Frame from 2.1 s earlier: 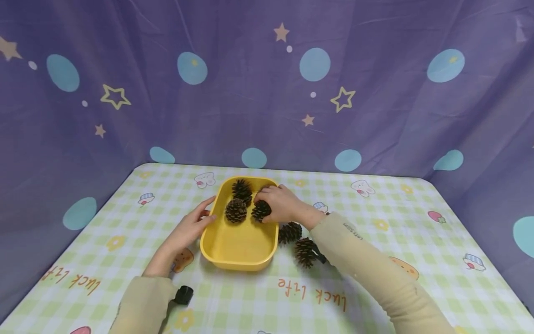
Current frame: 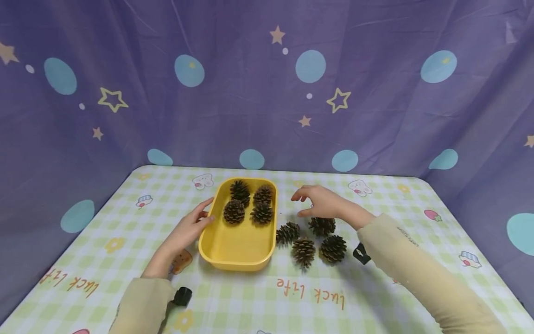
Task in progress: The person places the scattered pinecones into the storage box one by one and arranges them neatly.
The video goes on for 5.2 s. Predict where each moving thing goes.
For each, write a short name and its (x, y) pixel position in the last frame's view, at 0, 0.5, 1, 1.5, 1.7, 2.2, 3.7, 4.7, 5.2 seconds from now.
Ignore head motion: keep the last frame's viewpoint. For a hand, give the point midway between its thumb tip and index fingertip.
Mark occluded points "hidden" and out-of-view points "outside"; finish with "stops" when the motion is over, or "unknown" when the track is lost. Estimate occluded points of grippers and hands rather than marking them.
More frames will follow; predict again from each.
brown open-scaled pinecone: (322, 225) (321, 224) (318, 222) (317, 221) (317, 220) (316, 218) (292, 202) (268, 206) (257, 211)
right hand: (287, 208) (302, 221) (305, 225) (304, 224) (304, 223) (303, 219) (280, 201) (258, 204) (244, 210)

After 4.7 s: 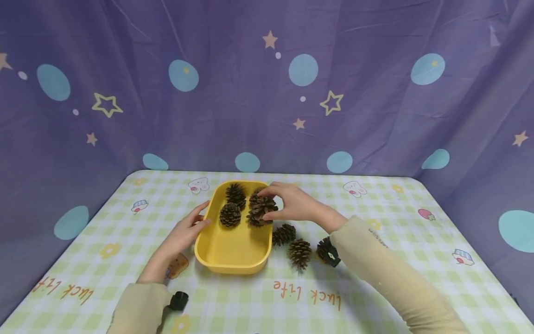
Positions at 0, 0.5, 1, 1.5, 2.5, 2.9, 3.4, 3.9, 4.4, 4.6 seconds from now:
brown open-scaled pinecone: (264, 208) (252, 214) (240, 221) (230, 228) (222, 231) (224, 231) (223, 236) stops
right hand: (254, 206) (239, 213) (227, 222) (218, 230) (211, 232) (214, 230) (232, 222) (259, 221) (272, 232) (271, 235)

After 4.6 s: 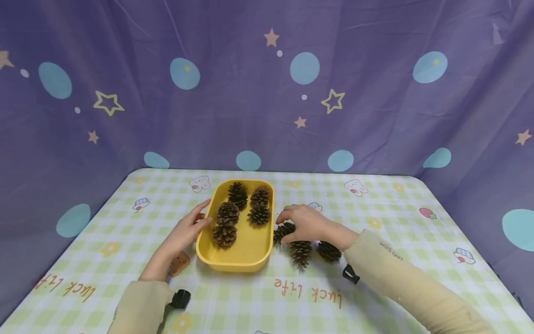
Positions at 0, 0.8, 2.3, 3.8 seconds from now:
small dark pinecone: (285, 232) (284, 230) (287, 216) (272, 202)
right hand: (272, 234) (271, 235) (273, 218) (259, 203)

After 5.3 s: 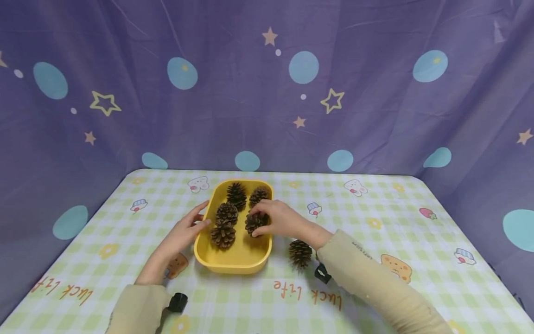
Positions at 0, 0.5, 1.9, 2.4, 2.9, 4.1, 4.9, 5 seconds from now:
small dark pinecone: (257, 224) (257, 227) (257, 229) (255, 232) stops
right hand: (244, 225) (244, 229) (245, 231) (246, 230) (257, 226) (288, 261) (287, 255) (287, 253)

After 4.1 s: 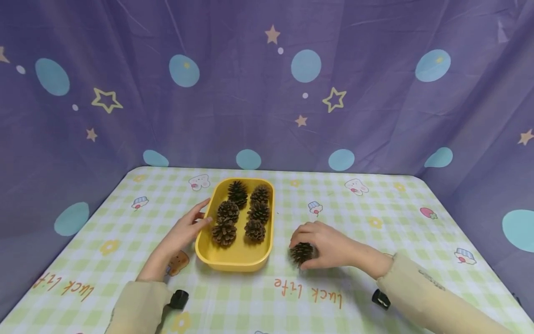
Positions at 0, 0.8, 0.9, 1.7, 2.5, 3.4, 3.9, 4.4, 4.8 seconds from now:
light brown pinecone: (302, 252) (301, 245) (302, 245) (295, 235) (284, 227) (262, 224) (249, 234) (239, 242) (234, 243)
right hand: (289, 259) (288, 253) (288, 252) (284, 238) (272, 225) (252, 221) (234, 232) (223, 241) (219, 242)

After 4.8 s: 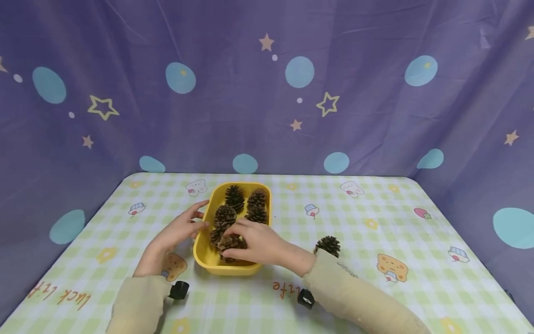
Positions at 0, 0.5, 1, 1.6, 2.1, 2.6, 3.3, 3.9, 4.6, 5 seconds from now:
light brown pinecone: (232, 247) (225, 252) (220, 251) (216, 253) stops
right hand: (217, 246) (211, 252) (207, 251) (203, 254) (206, 254) (230, 238) (273, 228) (301, 238) (315, 243) (320, 244)

